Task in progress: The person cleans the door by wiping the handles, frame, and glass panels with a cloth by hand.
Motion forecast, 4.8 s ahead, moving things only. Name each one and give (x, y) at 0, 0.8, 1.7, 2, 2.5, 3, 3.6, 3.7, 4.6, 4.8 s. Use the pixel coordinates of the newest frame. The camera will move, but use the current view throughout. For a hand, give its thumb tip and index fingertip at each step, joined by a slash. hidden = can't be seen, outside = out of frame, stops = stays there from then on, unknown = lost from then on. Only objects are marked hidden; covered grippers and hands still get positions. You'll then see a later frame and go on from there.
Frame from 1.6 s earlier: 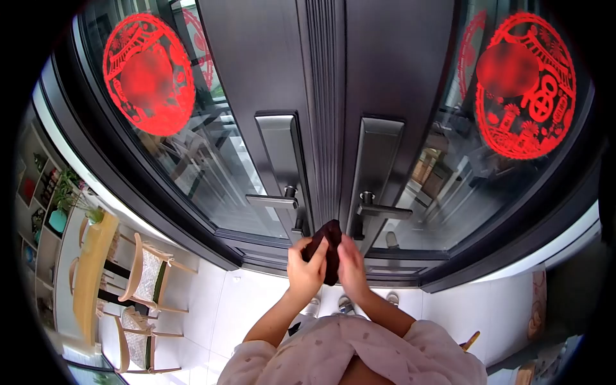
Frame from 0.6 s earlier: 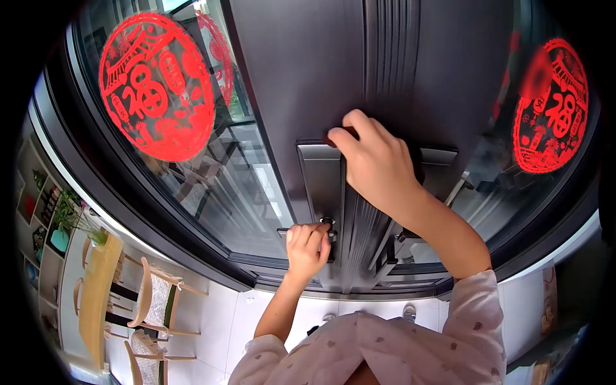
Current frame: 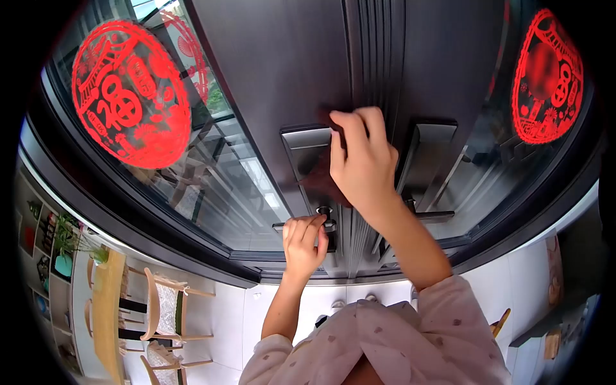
dark brown cloth: (325, 171) (335, 208) (302, 164) (308, 162) (299, 132) (311, 132) (326, 133) (331, 158) (338, 251) (337, 231)
left hand: (318, 228)/(321, 220) (319, 228)/(321, 220) (319, 232)/(321, 218) (319, 233)/(320, 219) (306, 233)/(308, 220) (285, 230)/(284, 222) stops
right hand: (336, 133)/(334, 118) (340, 198)/(345, 188) (307, 138)/(290, 130) (300, 167)/(287, 152) (293, 144)/(280, 131) (298, 179)/(297, 174) (307, 172)/(290, 163) (311, 190)/(299, 180) (341, 244)/(335, 236) (339, 225)/(335, 216)

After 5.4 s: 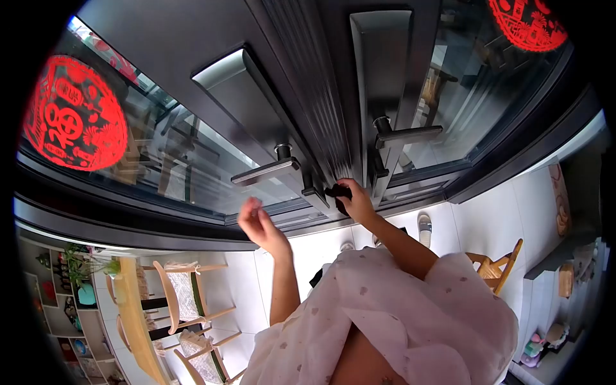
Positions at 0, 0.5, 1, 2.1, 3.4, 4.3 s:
dark brown cloth: (339, 195) (331, 221) (259, 152) (255, 183) (271, 201) (295, 189)
left hand: (259, 209)/(251, 201) (326, 217)/(312, 197) (260, 157)/(268, 149) (226, 179)/(222, 177) (259, 204)/(252, 196) (282, 187)/(279, 178)
right hand: (336, 195)/(337, 185) (334, 210)/(330, 202) (350, 197)/(341, 200) (389, 183)/(382, 184) (385, 198)/(378, 200) (378, 201)/(371, 204)

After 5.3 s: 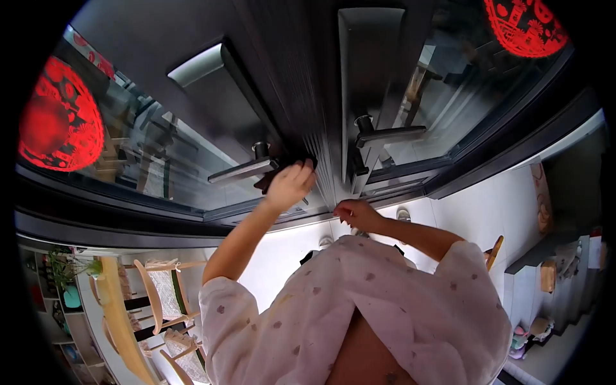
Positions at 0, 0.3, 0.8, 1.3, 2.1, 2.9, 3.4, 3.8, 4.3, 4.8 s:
dark brown cloth: (279, 175) (282, 179) (308, 179) (308, 184) (301, 185) (302, 166) (309, 147) hidden hidden outside
left hand: (305, 181)/(308, 174) (308, 178)/(313, 169) (261, 207)/(263, 200) (275, 208)/(278, 205) (280, 195)/(276, 189) (280, 194)/(279, 188) (230, 169)/(224, 159) (247, 164)/(241, 176) stops
right hand: (336, 214)/(334, 215) (314, 210)/(315, 188) (306, 189)/(308, 164) (301, 181)/(299, 168) (296, 180)/(295, 163) (302, 169)/(293, 157) (305, 149)/(300, 139) unknown

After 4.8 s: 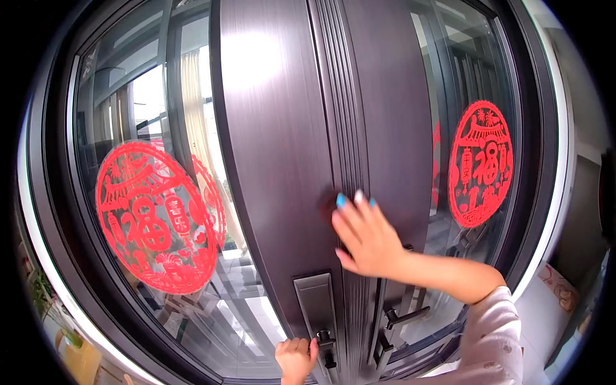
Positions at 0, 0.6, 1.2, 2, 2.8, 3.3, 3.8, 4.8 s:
dark brown cloth: (333, 207) (319, 42) (320, 49) (338, 110) (323, 240) (329, 216) (340, 250) (352, 291)
left hand: (311, 341)/(305, 350) (327, 350)/(311, 347) (309, 241)/(307, 206) (304, 222)/(303, 190) (283, 287)/(279, 286) (312, 341)/(303, 345) (306, 340)/(303, 343) (304, 339)/(303, 345)
right hand: (341, 247)/(331, 214) (313, 64)/(321, 21) (307, 25)/outside (356, 134)/(329, 92) (339, 257)/(315, 242) (327, 173)/(329, 127) (336, 265)/(345, 237) (334, 310)/(347, 292)

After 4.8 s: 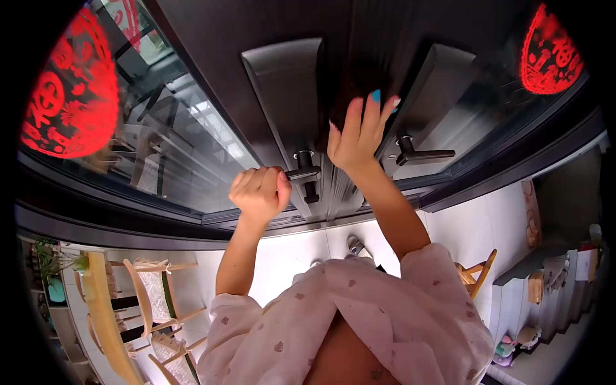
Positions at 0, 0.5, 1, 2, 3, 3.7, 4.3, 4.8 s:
dark brown cloth: (360, 94) (334, 163) (331, 198) (305, 203) (293, 198) (314, 203) (324, 204) (320, 210)
left hand: (277, 170)/(275, 178) (270, 159)/(255, 157) (294, 182)/(281, 176) (313, 212)/(298, 204) (291, 199)/(287, 196) (309, 205)/(311, 201) (316, 203)/(322, 198) (324, 214)/(336, 211)
right hand: (325, 123)/(352, 95) (328, 182)/(327, 172) (327, 194)/(328, 187) (311, 215)/(310, 207) (356, 209)/(351, 207) (362, 211)/(358, 206) (351, 219)/(347, 215) (356, 221)/(352, 216)

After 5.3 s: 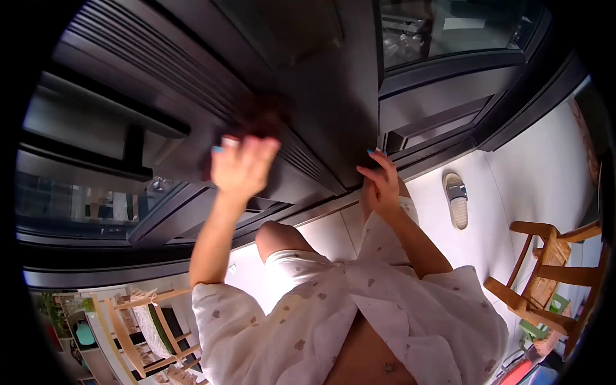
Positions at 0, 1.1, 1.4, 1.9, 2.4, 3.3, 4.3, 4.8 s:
dark brown cloth: (254, 123) (290, 174) (211, 149) (247, 164) (289, 180) (272, 148) (224, 167) (197, 162)
left hand: (267, 151)/(276, 137) (295, 182)/(306, 170) (225, 172)/(228, 157) (246, 180)/(244, 166) (290, 187)/(296, 175) (276, 166)/(286, 151) (249, 183)/(249, 168) (222, 175)/(207, 161)
right hand: (373, 179)/(360, 170) (378, 195)/(365, 186) (370, 185)/(355, 177) (369, 189)/(354, 182) (374, 201)/(361, 192) (376, 194)/(364, 185) (357, 199)/(344, 191) (363, 201)/(351, 193)

